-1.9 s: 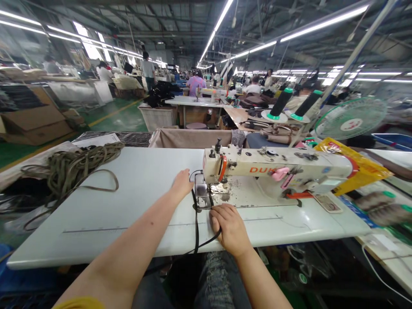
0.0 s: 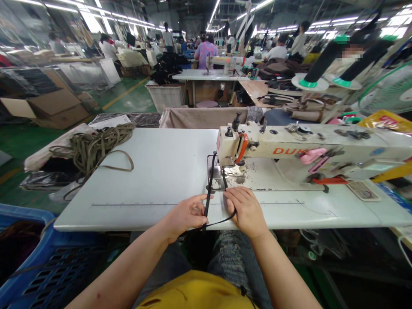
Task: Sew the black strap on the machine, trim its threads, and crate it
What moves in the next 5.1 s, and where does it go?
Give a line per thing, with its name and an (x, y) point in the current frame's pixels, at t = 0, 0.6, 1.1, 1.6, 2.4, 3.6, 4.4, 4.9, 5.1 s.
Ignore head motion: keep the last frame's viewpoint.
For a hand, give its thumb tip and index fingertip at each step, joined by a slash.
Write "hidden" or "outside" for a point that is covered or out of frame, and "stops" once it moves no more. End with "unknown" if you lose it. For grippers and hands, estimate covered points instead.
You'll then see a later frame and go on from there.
long black strap: (207, 206) (206, 213) (209, 211) (208, 211) (200, 213) (205, 211) (210, 214) (213, 212) (213, 210)
left hand: (209, 223)/(212, 199) (198, 243)/(190, 248) (213, 188)/(209, 175) (210, 182)/(206, 176) (207, 195)/(206, 194) (199, 224)/(208, 195) (192, 256)/(197, 257) (211, 186)/(210, 179) (213, 177)/(209, 174)

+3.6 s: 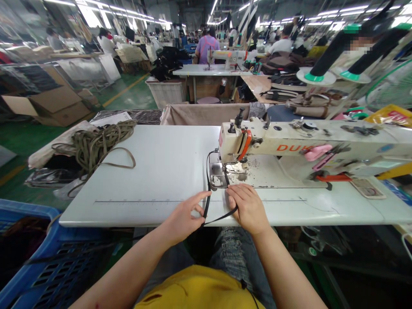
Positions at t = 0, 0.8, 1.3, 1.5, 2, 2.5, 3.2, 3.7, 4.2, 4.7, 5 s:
long black strap: (207, 208) (212, 211) (215, 209) (215, 207) (213, 208) (211, 207) (205, 207) (205, 206) (206, 208) (212, 207) (212, 207)
left hand: (202, 220)/(210, 192) (194, 252)/(200, 252) (213, 183)/(212, 176) (215, 174)/(211, 171) (201, 219)/(198, 223) (214, 178)/(210, 171) (208, 183)/(206, 182) (208, 214)/(209, 215) (207, 228)/(211, 203) (211, 222)/(213, 198) (211, 221)/(213, 198)

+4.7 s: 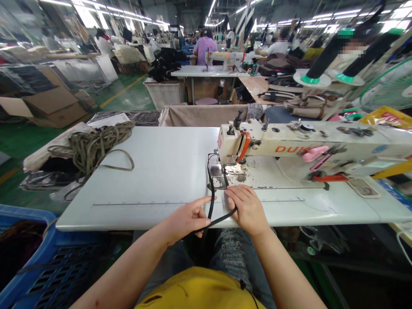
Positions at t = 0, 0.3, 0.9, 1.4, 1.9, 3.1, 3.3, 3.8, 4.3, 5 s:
long black strap: (211, 209) (211, 208) (212, 209) (211, 213) (207, 205) (211, 204) (210, 206) (208, 205) (203, 209) (207, 209)
left hand: (211, 224)/(212, 199) (211, 223)/(212, 200) (211, 227)/(211, 202) (196, 253)/(199, 255) (201, 189)/(201, 191) (200, 210)/(194, 212) (201, 190)/(202, 189) (208, 178)/(209, 178) (206, 194)/(202, 184) (198, 232)/(211, 198)

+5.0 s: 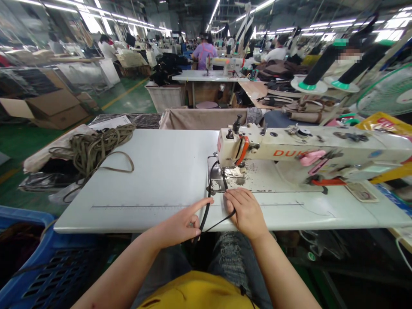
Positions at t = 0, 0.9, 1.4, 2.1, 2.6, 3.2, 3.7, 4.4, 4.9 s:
long black strap: (206, 212) (206, 212) (206, 211) (225, 211) (225, 222) (227, 219) (225, 220) (224, 219) (228, 224)
left hand: (197, 235)/(210, 201) (206, 233)/(204, 186) (208, 230)/(203, 184) (213, 234)/(225, 222) (220, 226)/(213, 230) (223, 216)/(216, 220) (218, 214)/(209, 217) (209, 205)/(203, 210) (210, 229)/(200, 234)
right hand: (228, 202)/(223, 196) (228, 202)/(222, 196) (228, 202)/(222, 196) (236, 222)/(230, 205) (263, 256)/(261, 265) (270, 249)/(270, 263) (275, 252)/(275, 266) (289, 254)/(291, 271) (313, 259)/(309, 267)

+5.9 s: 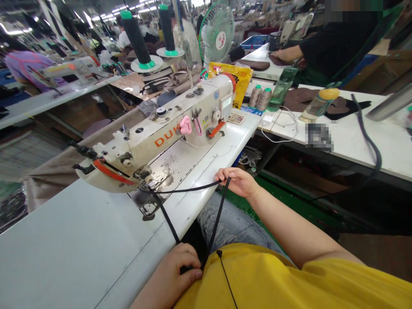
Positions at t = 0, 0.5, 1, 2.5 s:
long black strap: (222, 202) (223, 205) (224, 205) (214, 210)
left hand: (200, 271)/(199, 278) (215, 254)/(209, 259) (212, 258)/(207, 263) (215, 236)/(214, 225)
right hand: (229, 174)/(232, 179) (231, 163)/(234, 164) (230, 164)/(235, 167) (214, 199)/(212, 205)

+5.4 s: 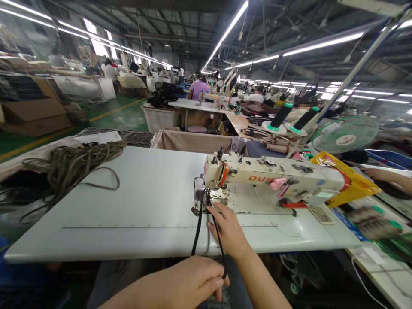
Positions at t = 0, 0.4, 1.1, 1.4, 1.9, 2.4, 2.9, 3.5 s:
long black strap: (218, 236) (219, 240) (220, 245) (218, 246) (196, 237) (190, 237) (193, 242) (199, 237)
left hand: (222, 279)/(220, 302) outside outside (216, 288)/(219, 293) (174, 282)/(183, 286) (103, 279)/(108, 278) (146, 279)/(147, 285) (187, 272)/(192, 274)

